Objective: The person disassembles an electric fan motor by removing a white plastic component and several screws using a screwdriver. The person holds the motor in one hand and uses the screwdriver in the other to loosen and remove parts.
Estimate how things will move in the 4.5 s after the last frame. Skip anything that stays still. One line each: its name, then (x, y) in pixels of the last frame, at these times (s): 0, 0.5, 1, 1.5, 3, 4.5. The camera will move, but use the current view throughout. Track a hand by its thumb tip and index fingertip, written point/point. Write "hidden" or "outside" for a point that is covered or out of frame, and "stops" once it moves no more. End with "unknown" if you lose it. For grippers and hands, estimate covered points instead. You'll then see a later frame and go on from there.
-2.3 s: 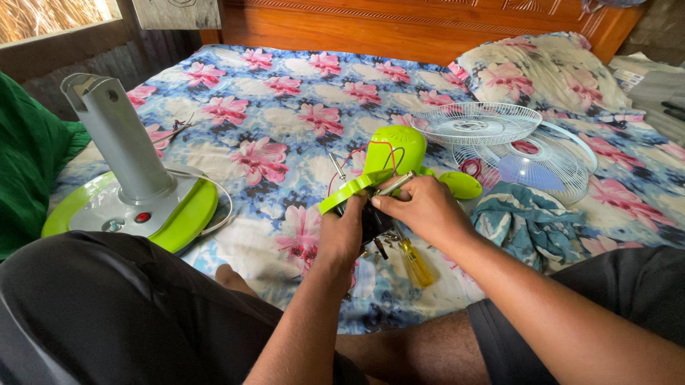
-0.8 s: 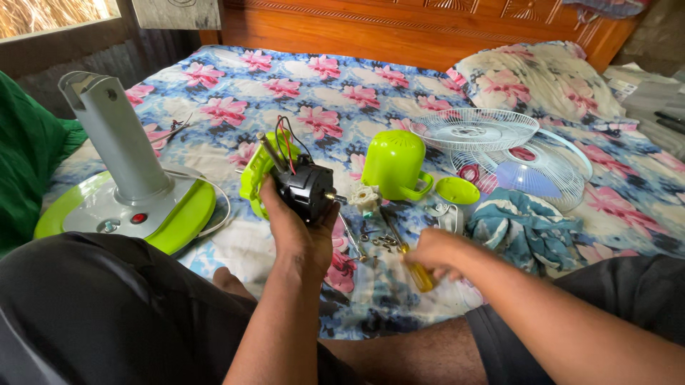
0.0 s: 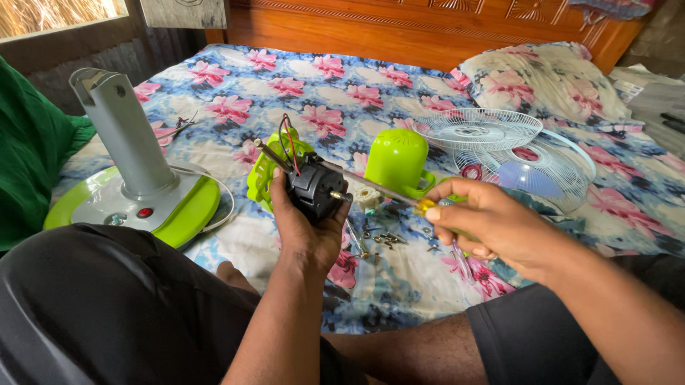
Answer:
black fan motor with green bracket: (308, 185) (312, 187) (312, 179) (314, 177) (307, 171) (327, 172)
yellow-handled screwdriver: (415, 203) (408, 209) (417, 208) (416, 216) (408, 203) (428, 230)
left hand: (275, 173)/(308, 168) (281, 170)/(317, 167) (286, 158)/(319, 161) (289, 157)/(319, 159) (282, 147)/(317, 146) (306, 148)/(339, 158)
right hand: (435, 211)/(427, 210) (425, 218)/(420, 217) (436, 218)/(413, 216) (435, 217)/(405, 218) (426, 217)/(424, 206) (422, 222)/(391, 223)

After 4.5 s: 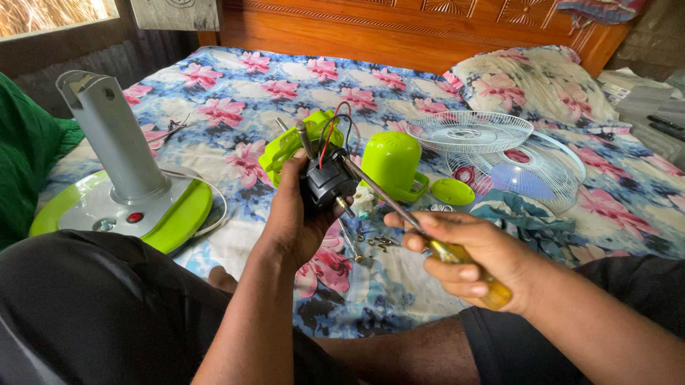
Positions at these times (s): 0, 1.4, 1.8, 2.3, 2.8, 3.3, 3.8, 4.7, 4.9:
black fan motor with green bracket: (322, 175) (332, 176) (335, 180) (332, 185) (340, 188) (371, 199) (369, 207) (313, 187) (313, 189)
yellow-handled screwdriver: (424, 233) (422, 243) (435, 254) (432, 254) (430, 201) (416, 221) (409, 222) (416, 191) (404, 216)
left hand: (301, 152)/(334, 161) (310, 150)/(341, 167) (312, 158)/(341, 171) (302, 166)/(338, 172) (318, 178)/(339, 181) (340, 194)/(359, 198) (353, 182)/(373, 203) (281, 171)/(316, 171) (283, 172)/(315, 173)
right hand: (417, 226)/(386, 226) (405, 236)/(390, 245) (408, 216)/(385, 233) (407, 226)/(393, 243) (406, 191)/(414, 192) (386, 189)/(395, 198) (388, 191)/(388, 208) (429, 214)/(424, 219) (425, 226)/(422, 239)

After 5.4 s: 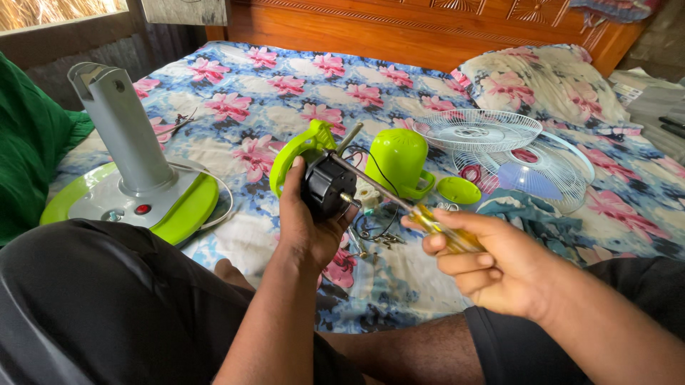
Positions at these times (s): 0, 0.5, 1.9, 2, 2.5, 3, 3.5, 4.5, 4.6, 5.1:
yellow-handled screwdriver: (413, 211) (415, 206) (411, 202) (413, 198) (411, 204) (418, 210) (416, 215) (429, 214) (427, 203) (422, 217)
left hand: (296, 160)/(327, 165) (306, 153)/(328, 165) (296, 153)/(320, 160) (300, 157)/(319, 163) (297, 153)/(322, 163) (306, 152)/(329, 162) (308, 151)/(328, 161) (311, 149)/(332, 153) stops
right hand: (443, 215)/(416, 227) (432, 226)/(427, 217) (447, 207)/(416, 217) (446, 205)/(425, 208) (434, 218)/(416, 215) (436, 223)/(415, 217) (431, 223)/(408, 221) (443, 216)/(424, 217) (442, 209)/(435, 203) (430, 225)/(417, 221)

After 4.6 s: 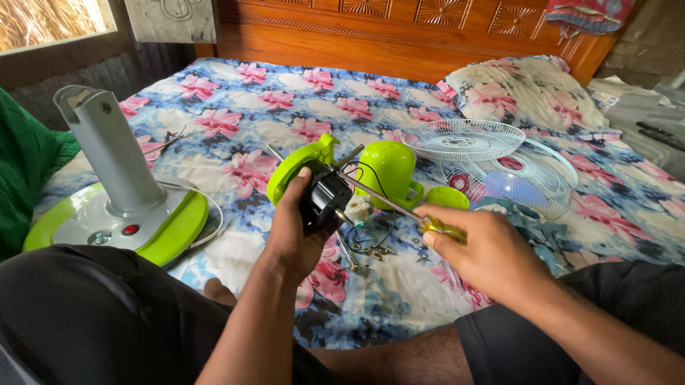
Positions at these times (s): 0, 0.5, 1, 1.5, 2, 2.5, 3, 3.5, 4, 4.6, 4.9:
yellow-handled screwdriver: (417, 218) (413, 232) (419, 225) (431, 235) (421, 250) (423, 230) (425, 216) (423, 234) (423, 227) (425, 218) (425, 218)
left hand: (304, 170)/(322, 173) (304, 169)/(320, 173) (298, 166)/(322, 174) (311, 172)/(334, 182) (311, 174)/(331, 184) (310, 172)/(329, 180) (307, 169)/(329, 177) (306, 169)/(327, 178) (301, 168)/(327, 172) (301, 167)/(329, 169) (305, 168)/(332, 174)
right hand: (432, 224)/(426, 217) (420, 241)/(408, 236) (438, 221)/(400, 227) (427, 228)/(387, 240) (420, 238)/(402, 237) (458, 227)/(411, 243) (436, 241)/(431, 220) (467, 233)/(420, 245) (461, 219)/(414, 236) (466, 210)/(425, 229) (451, 233)/(446, 212)

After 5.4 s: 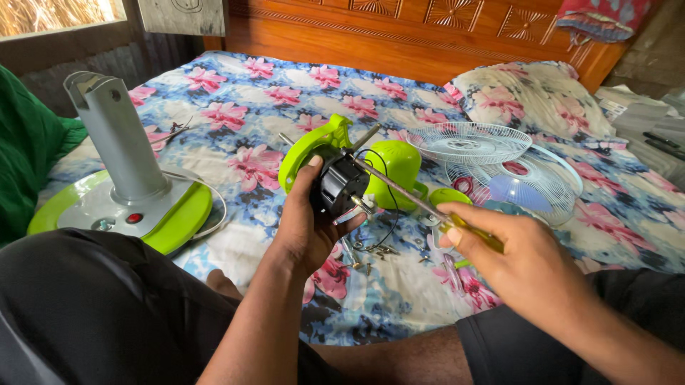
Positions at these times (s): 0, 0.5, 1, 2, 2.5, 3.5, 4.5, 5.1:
black fan motor with green bracket: (334, 178) (335, 179) (334, 176) (342, 178) (342, 177) (318, 189) (356, 196) (304, 185)
yellow-handled screwdriver: (439, 215) (439, 216) (439, 217) (444, 230) (447, 239) (435, 244) (424, 292) (424, 292)
left hand: (315, 159)/(344, 166) (316, 160)/(345, 166) (315, 159)/(343, 163) (326, 158)/(354, 168) (324, 158)/(354, 170) (298, 172)/(320, 175) (338, 179)/(356, 178) (269, 171)/(303, 162)
right hand: (465, 233)/(454, 216) (457, 232)/(441, 213) (447, 236)/(439, 218) (437, 242)/(416, 221) (435, 248)/(406, 221) (414, 235)/(405, 236) (373, 198)/(385, 190) (425, 221)/(431, 230)

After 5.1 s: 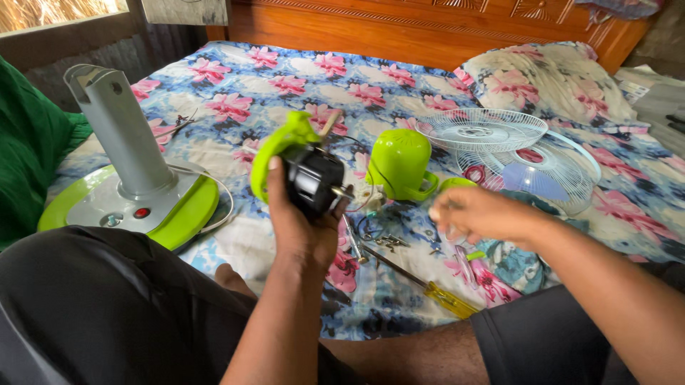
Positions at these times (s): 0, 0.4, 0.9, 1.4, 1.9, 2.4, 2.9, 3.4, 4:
black fan motor with green bracket: (307, 176) (295, 177) (306, 183) (306, 185) (323, 187) (326, 187) (327, 187) (338, 183) (336, 180)
slim clear tester screwdriver: (354, 242) (354, 242) (352, 229) (392, 201) (398, 186) (392, 196) (397, 197) (410, 201) (413, 201)
left hand: (271, 163)/(305, 153) (260, 169)/(286, 161) (274, 172)/(303, 166) (273, 177)/(302, 171) (294, 175)/(325, 172) (295, 174)/(327, 175) (298, 173)/(329, 174) (315, 166)/(341, 170) (315, 165)/(337, 168)
right hand: (430, 212)/(437, 220) (371, 241)/(380, 238) (362, 241)/(378, 241) (391, 196)/(387, 200) (409, 202)/(393, 214) (404, 209)/(389, 221) (402, 209)/(389, 218) (424, 201)/(394, 212) (411, 216)/(413, 212)

